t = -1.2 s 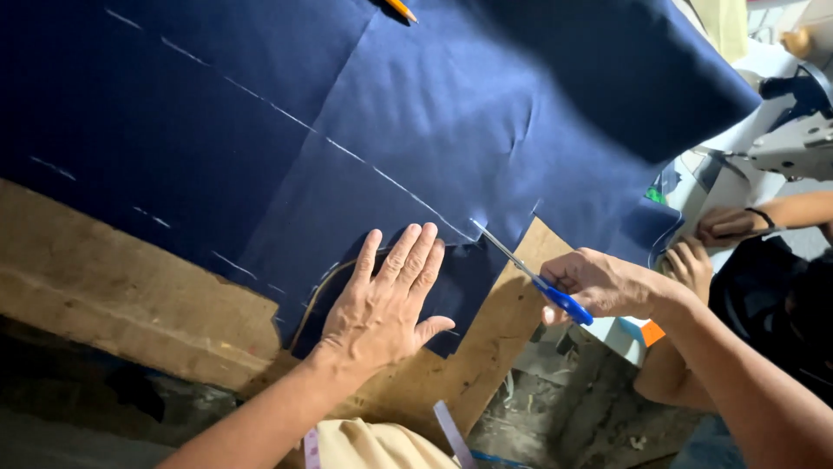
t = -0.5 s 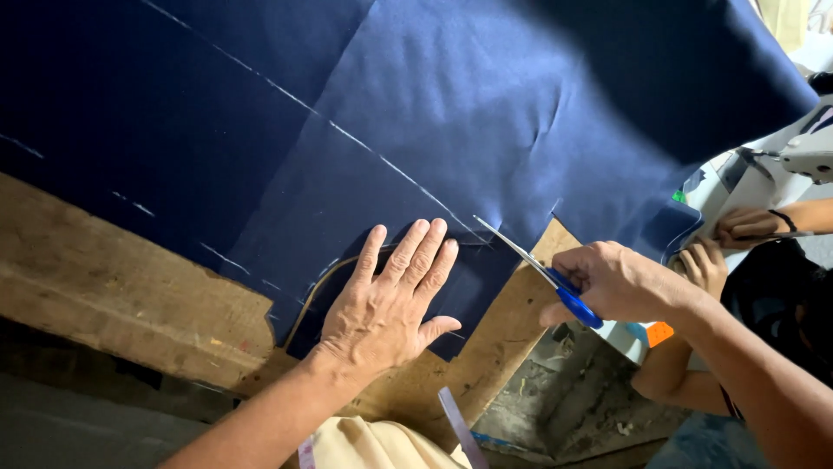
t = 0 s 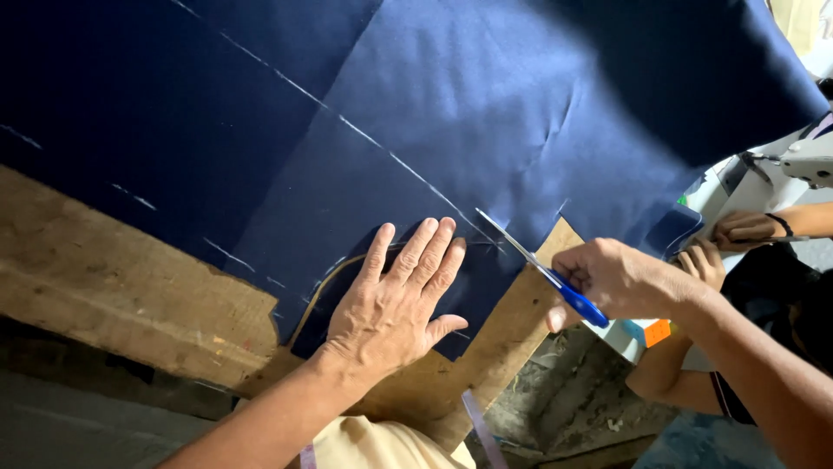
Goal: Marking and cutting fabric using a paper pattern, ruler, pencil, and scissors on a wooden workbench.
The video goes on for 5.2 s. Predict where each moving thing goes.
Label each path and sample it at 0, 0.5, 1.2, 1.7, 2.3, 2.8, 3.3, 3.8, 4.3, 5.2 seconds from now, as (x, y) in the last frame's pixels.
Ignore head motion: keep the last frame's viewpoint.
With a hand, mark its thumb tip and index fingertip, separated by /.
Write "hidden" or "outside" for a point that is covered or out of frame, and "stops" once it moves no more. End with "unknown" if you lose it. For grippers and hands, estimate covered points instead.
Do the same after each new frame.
blue-handled scissors: (544, 271) (537, 260) (520, 243) (504, 228) (491, 212) (473, 193) (461, 183) (440, 166) (410, 145) (556, 134)
left hand: (467, 324)/(464, 240) (468, 323)/(465, 239) (466, 323)/(462, 240) (464, 324)/(461, 242) (465, 324)/(459, 242) (463, 331)/(457, 242) (366, 236)/(314, 134) (363, 234)/(320, 134) (360, 237)/(319, 134) (357, 242)/(302, 138)
right hand: (542, 323)/(582, 300) (532, 313)/(576, 294) (512, 299)/(556, 280) (499, 284)/(538, 265) (486, 268)/(520, 248) (477, 254)/(512, 232) (462, 241)/(495, 228) (441, 231)/(476, 203) (411, 216)/(444, 189) (529, 199)/(582, 196)

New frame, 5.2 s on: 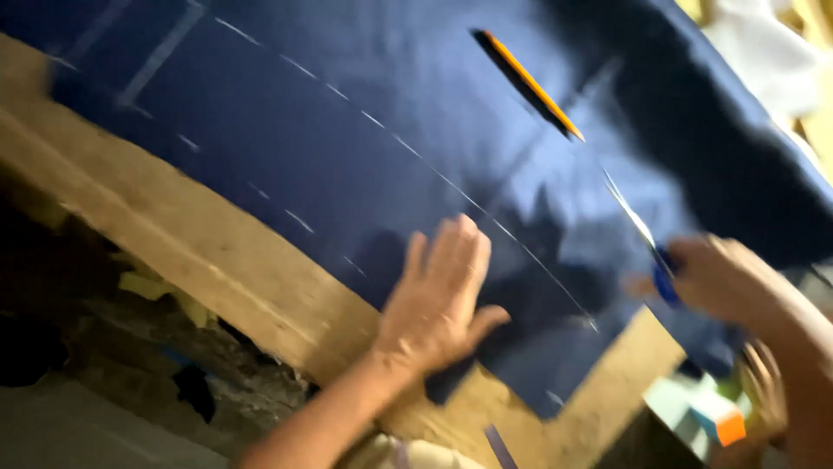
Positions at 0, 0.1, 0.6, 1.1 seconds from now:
blue-handled scissors: (649, 242) (643, 229) (623, 316) (511, 418)
left hand: (507, 313)/(481, 238) (495, 318)/(468, 245) (414, 416)/(410, 383) (454, 412)/(439, 393)
right hand: (627, 289)/(671, 291) (612, 278)/(667, 276) (609, 361)/(605, 359) (509, 467)/(531, 451)

